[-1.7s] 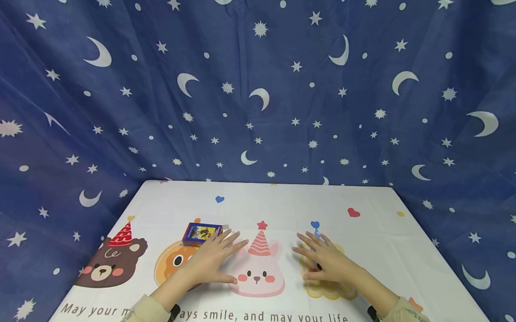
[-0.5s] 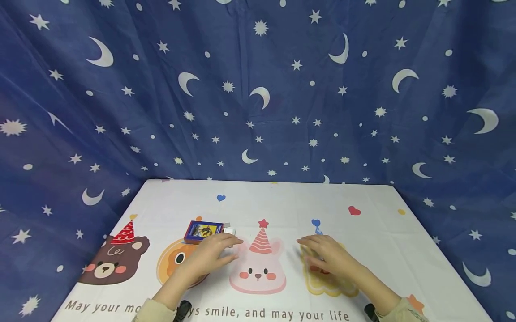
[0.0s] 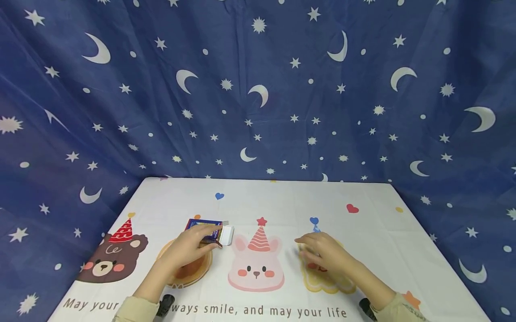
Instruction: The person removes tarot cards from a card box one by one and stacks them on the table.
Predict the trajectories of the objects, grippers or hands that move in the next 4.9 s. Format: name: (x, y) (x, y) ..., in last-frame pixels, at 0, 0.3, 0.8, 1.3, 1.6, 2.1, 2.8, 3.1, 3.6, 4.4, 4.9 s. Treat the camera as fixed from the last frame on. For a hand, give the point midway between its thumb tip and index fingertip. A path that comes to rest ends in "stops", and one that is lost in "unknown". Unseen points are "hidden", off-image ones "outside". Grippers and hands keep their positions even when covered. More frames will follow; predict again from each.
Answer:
blue tarot card box: (204, 231) (205, 231) (206, 232) (206, 231) (207, 232) (207, 232) (207, 231) (208, 232) (210, 235) (215, 238) (217, 240)
left hand: (220, 236) (210, 235) (206, 233) (209, 231) (212, 230) (210, 233) (210, 232) (212, 233) (214, 237) (219, 239) (220, 242)
right hand: (298, 247) (295, 246) (287, 246) (275, 245) (274, 244) (270, 245) (268, 244) (265, 244) (260, 247) (250, 242) (247, 241)

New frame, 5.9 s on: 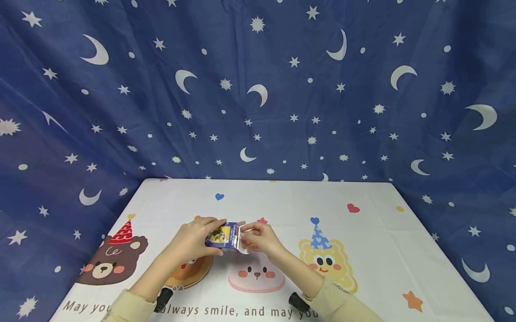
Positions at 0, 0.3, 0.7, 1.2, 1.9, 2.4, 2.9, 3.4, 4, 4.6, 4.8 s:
blue tarot card box: (220, 235) (224, 235) (225, 235) (222, 235) (218, 233) (216, 232) (214, 233) (212, 235) (206, 239) (205, 246) (203, 247)
yellow tarot card with red-robed figure: hidden hidden hidden (242, 235) (242, 233) (246, 231) (247, 231) (252, 234) (256, 239) (262, 249) (265, 251)
right hand: (240, 233) (241, 233) (241, 235) (241, 238) (247, 235) (253, 233) (258, 234) (267, 234) stops

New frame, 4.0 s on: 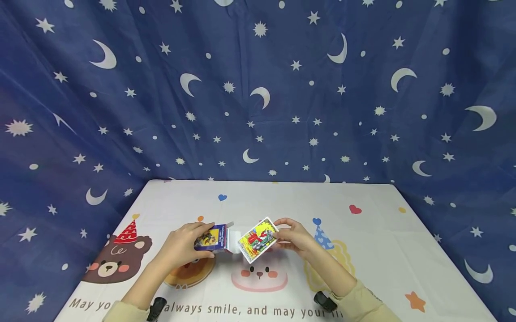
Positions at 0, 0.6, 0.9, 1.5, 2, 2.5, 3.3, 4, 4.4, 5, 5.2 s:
yellow tarot card with red-robed figure: (259, 239) (264, 249) (267, 250) (269, 247) stops

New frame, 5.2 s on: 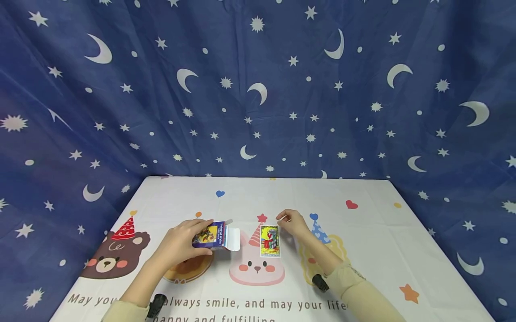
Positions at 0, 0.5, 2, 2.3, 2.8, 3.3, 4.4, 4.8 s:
blue tarot card box: (208, 235) (215, 236) (230, 231) (230, 231) (233, 231) (231, 232) (226, 234) (223, 234)
left hand: (212, 237) (219, 236) (234, 233) (234, 233) (237, 232) (235, 233) (231, 236) (228, 236)
right hand: (277, 222) (269, 223) (251, 228) (249, 230) (250, 233) (250, 235) (255, 234) (260, 235)

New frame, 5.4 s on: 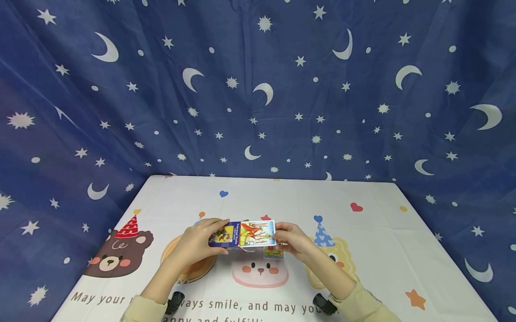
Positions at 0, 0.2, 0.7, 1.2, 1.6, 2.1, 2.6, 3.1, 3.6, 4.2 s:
tarot card with pale blue sky and wands: (257, 233) (259, 233) (265, 232) (270, 228) (270, 230) (276, 233) (278, 229) (284, 234) (282, 240) (280, 240)
right hand: (270, 233) (273, 231) (280, 226) (285, 225) (284, 226) (286, 223) (290, 219) (289, 217) (288, 224) (283, 224)

